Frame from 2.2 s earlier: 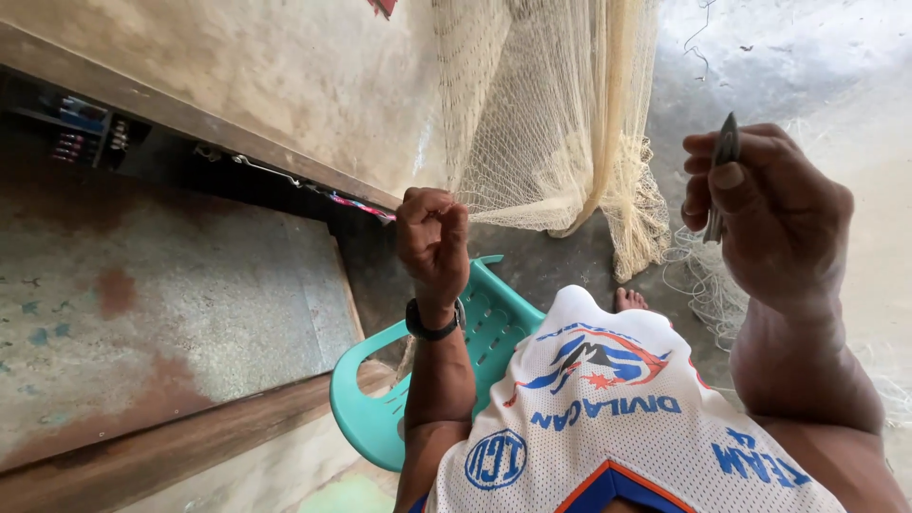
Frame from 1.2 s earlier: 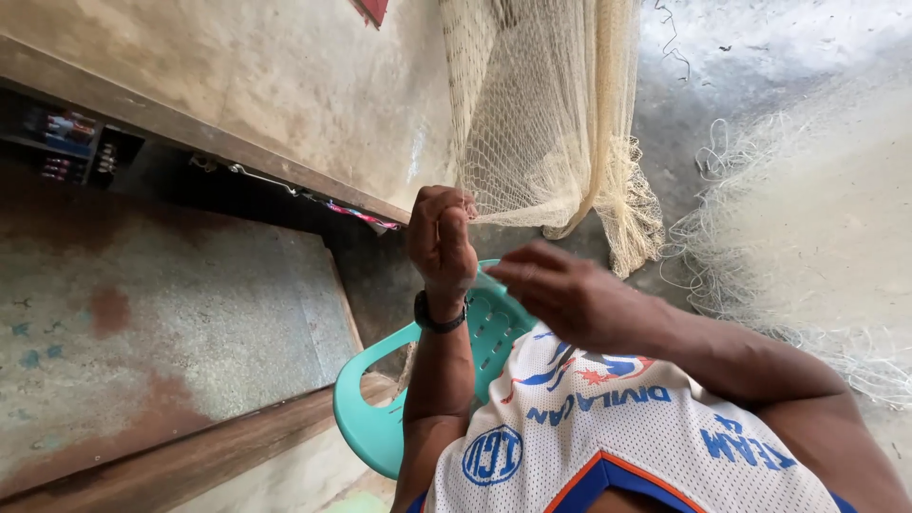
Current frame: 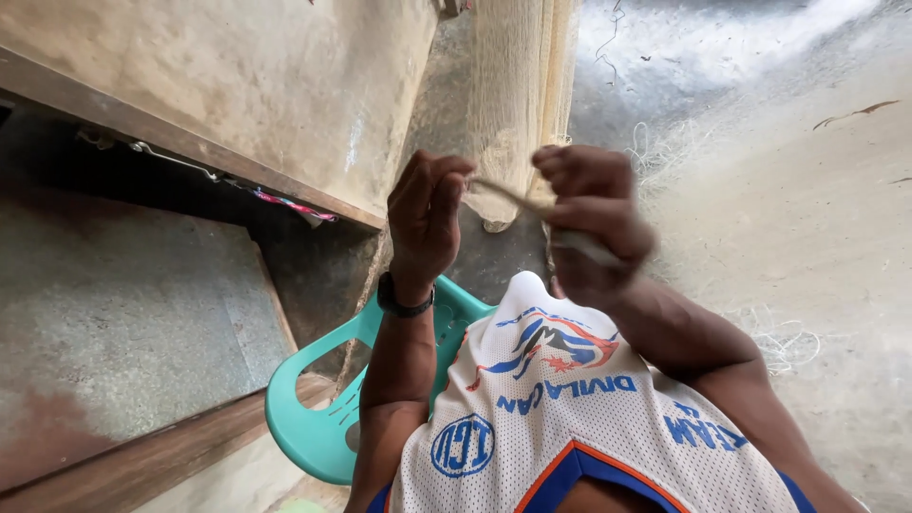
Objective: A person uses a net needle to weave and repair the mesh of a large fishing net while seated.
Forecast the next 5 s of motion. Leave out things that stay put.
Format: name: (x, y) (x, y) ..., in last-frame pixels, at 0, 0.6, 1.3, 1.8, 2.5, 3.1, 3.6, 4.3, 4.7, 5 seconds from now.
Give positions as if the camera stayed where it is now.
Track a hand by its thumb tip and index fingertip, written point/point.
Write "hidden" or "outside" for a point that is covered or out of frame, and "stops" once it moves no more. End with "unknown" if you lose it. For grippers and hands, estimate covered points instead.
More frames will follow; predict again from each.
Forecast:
grey net needle: (544, 219) (534, 156) (541, 216) (548, 253) (612, 278) (611, 275) (649, 209) (501, 288) (494, 290) (487, 324)
cream fishing net: (519, 111) (488, 121) (483, 125) (495, 130) (506, 123) (512, 123) (507, 122) (516, 115) (503, 111) (504, 110)
left hand: (452, 179)/(474, 169) (444, 183)/(425, 158) (450, 188)/(429, 177) (461, 193)/(448, 187) (467, 207)/(464, 198) (470, 202)/(468, 193) (477, 209)/(455, 188) (468, 203)/(470, 194) (458, 211)/(459, 200) (463, 219)/(454, 203)
right hand: (545, 233)/(545, 212) (510, 172)/(498, 153) (517, 226)/(496, 208) (523, 252)/(504, 244) (563, 282)/(549, 280) (560, 276)/(546, 278) (598, 217)/(578, 212) (502, 275)/(480, 255) (492, 285)/(467, 260) (483, 313)/(459, 295)

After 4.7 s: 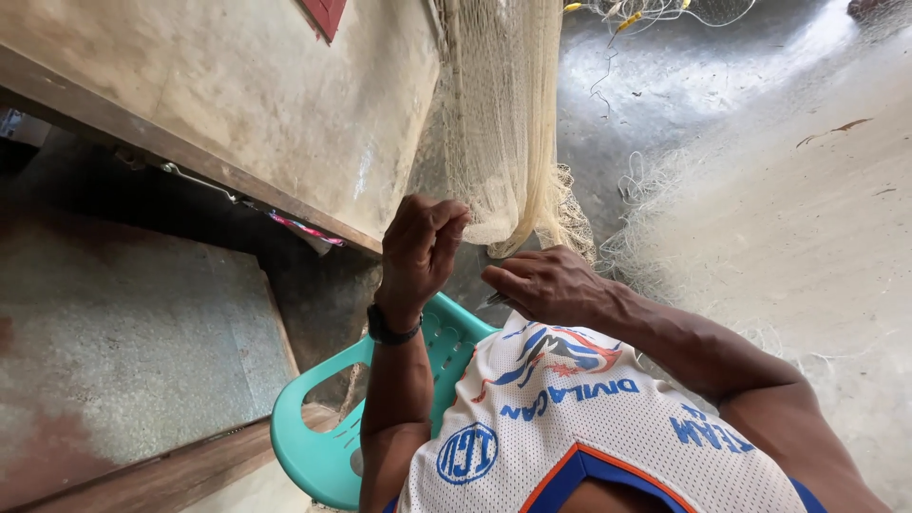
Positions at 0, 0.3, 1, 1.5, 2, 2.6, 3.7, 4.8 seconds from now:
grey net needle: (499, 298) (493, 326) (499, 175) (461, 176) (534, 141) (493, 154) (604, 196) (504, 171)
cream fishing net: (504, 128) (506, 127) (499, 114) (501, 111) (498, 117) (486, 126) (519, 122) (514, 119)
left hand: (464, 219)/(465, 209) (469, 226)/(461, 211) (435, 183)/(433, 177) (451, 184)/(443, 181) (460, 176)/(455, 170) (447, 177)/(442, 171) (459, 180)/(463, 177) (459, 180)/(465, 176)
right hand: (497, 294)/(473, 270) (488, 316)/(466, 299) (511, 184)/(501, 165) (478, 183)/(465, 166) (509, 154)/(495, 129) (511, 142)/(500, 137) (588, 188)/(584, 175) (522, 175)/(508, 158)

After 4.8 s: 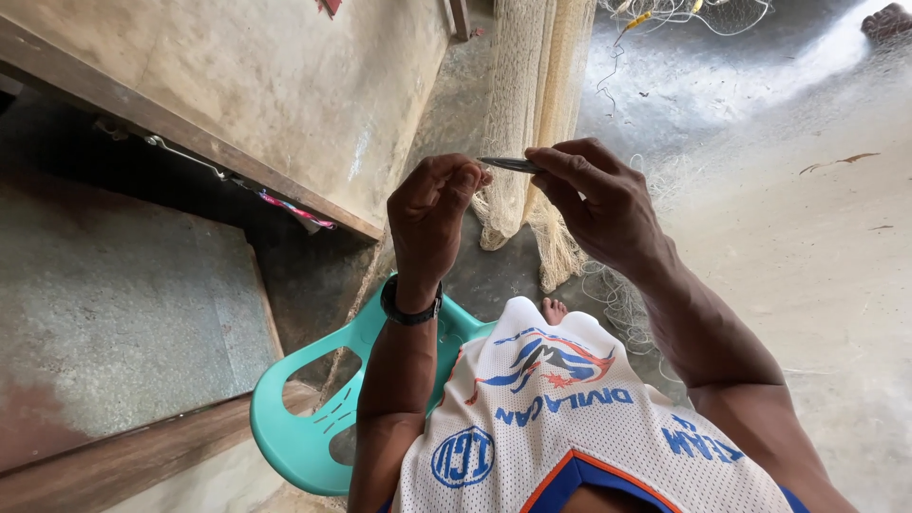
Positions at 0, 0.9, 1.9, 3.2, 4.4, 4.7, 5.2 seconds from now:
grey net needle: (520, 165) (496, 177) (581, 215) (537, 245) (493, 283) (504, 270) (467, 300)
cream fishing net: (536, 111) (545, 93) (536, 115) (572, 132) (544, 123) (536, 126) (531, 127)
left hand: (473, 170)/(478, 167) (505, 180)/(505, 176) (539, 183)/(541, 184) (523, 190)/(527, 190) (473, 173)/(479, 168) (434, 172)/(427, 151) (459, 193)/(461, 192)
right hand: (539, 170)/(526, 152) (526, 178)/(528, 153) (592, 278)/(599, 256) (525, 247)/(517, 234) (486, 285)/(465, 255) (493, 276)/(476, 245) (459, 301)/(440, 262)

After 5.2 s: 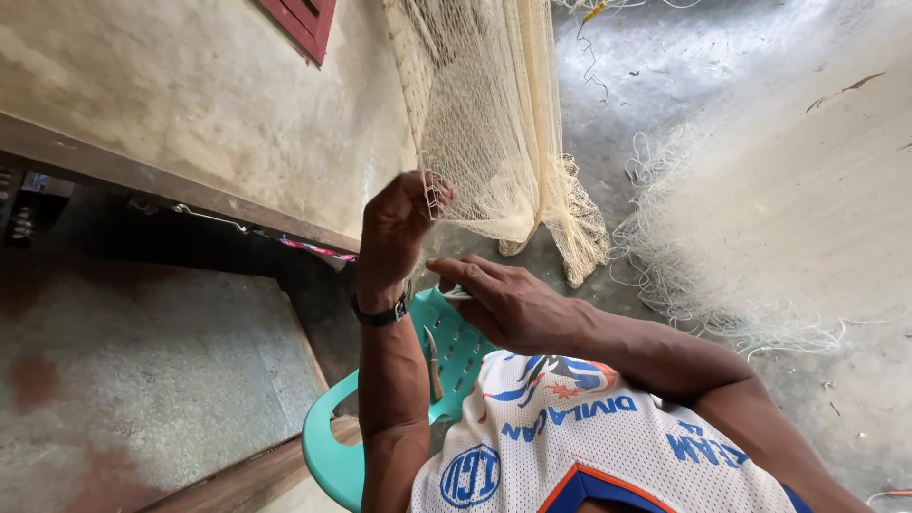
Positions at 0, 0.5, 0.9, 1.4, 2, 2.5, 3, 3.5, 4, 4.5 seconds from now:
grey net needle: (460, 295) (465, 290) (489, 260) (492, 291) (672, 218) (490, 405) (457, 363) (422, 315) (411, 244) (387, 238)
cream fishing net: (492, 125) (484, 129) (472, 139) (463, 155) (445, 160) (450, 167) (442, 171) (435, 162) (449, 170) (454, 170)
left hand: (439, 199)/(441, 198) (423, 189)/(425, 186) (360, 196)/(355, 196) (371, 186)/(380, 192) (340, 203)/(343, 200) (300, 201)/(311, 210) (288, 213)/(301, 209) (295, 194)/(303, 212) (305, 219)/(305, 214) (309, 225)/(300, 216)
right hand: (455, 298)/(429, 264) (461, 297)/(434, 263) (477, 265)/(459, 228) (482, 273)/(456, 240) (661, 233)/(660, 194) (486, 390)/(457, 379) (465, 356)/(436, 345) (429, 328)/(409, 310) (416, 268)/(407, 256) (398, 252)/(388, 233)

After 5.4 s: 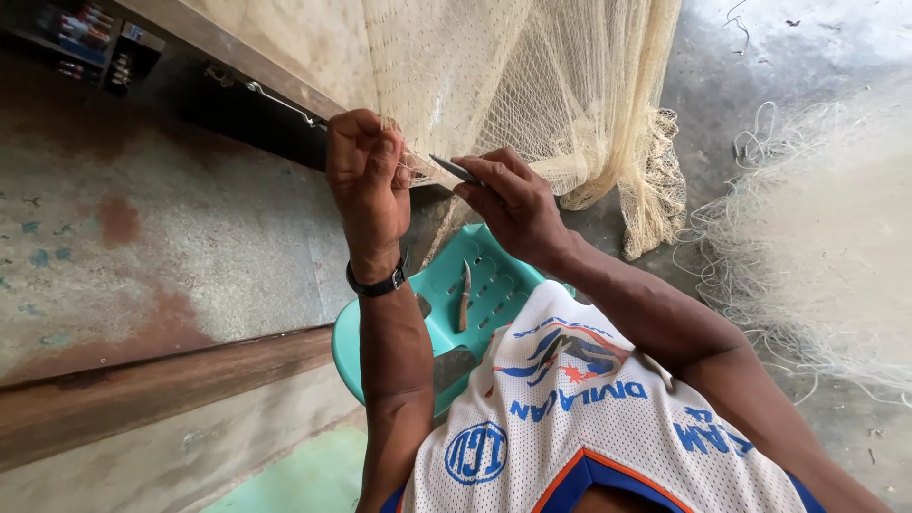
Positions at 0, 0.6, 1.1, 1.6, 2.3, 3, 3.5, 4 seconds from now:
grey net needle: (460, 172) (476, 161) (468, 155) (455, 156) (518, 207) (752, 291) (822, 316) (501, 168)
cream fishing net: (549, 97) (542, 75) (528, 86) (527, 58) (522, 125) (522, 113) (529, 113) (546, 103)
left hand: (388, 135)/(375, 130) (468, 168)/(450, 149) (459, 158)/(458, 146) (477, 161)/(476, 141) (468, 161)/(469, 153) (422, 160)/(426, 152) (440, 166)/(434, 157) (431, 158)/(429, 150)
right hand: (461, 185)/(456, 160) (474, 167)/(491, 151) (526, 297)/(519, 249) (445, 172)/(433, 147) (580, 216)/(579, 188) (712, 294)/(672, 258) (746, 313)/(728, 289) (516, 176)/(511, 157)

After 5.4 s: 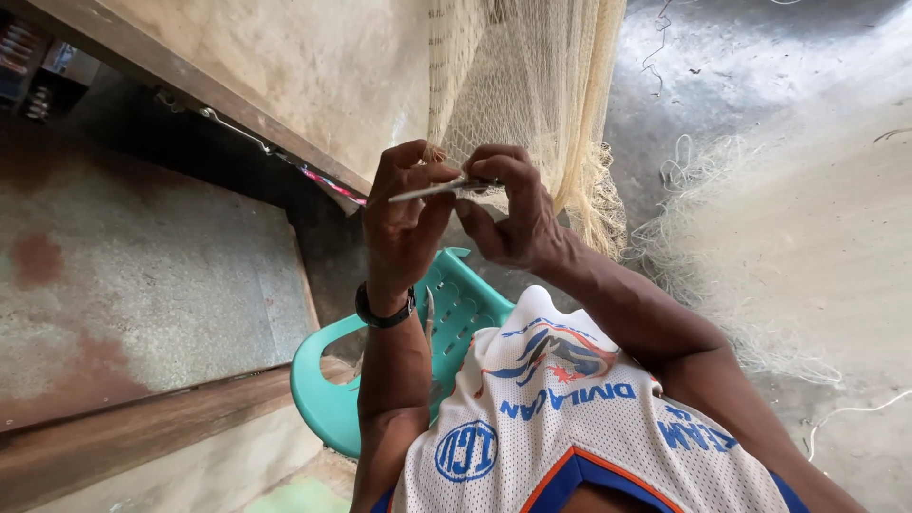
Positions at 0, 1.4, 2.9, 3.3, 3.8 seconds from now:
grey net needle: (445, 187) (535, 98) (274, 223) (287, 52) (212, 114)
cream fishing net: (530, 103) (496, 119) (523, 101) (481, 183) (516, 107)
left hand: (453, 188)/(451, 176) (457, 171)/(454, 150) (428, 181)/(408, 188) (410, 168)/(421, 166) (420, 193)/(385, 183)
right hand: (461, 202)/(476, 166) (572, 140)/(542, 129) (331, 214)/(275, 198) (355, 68)/(299, 19) (268, 146)/(250, 122)

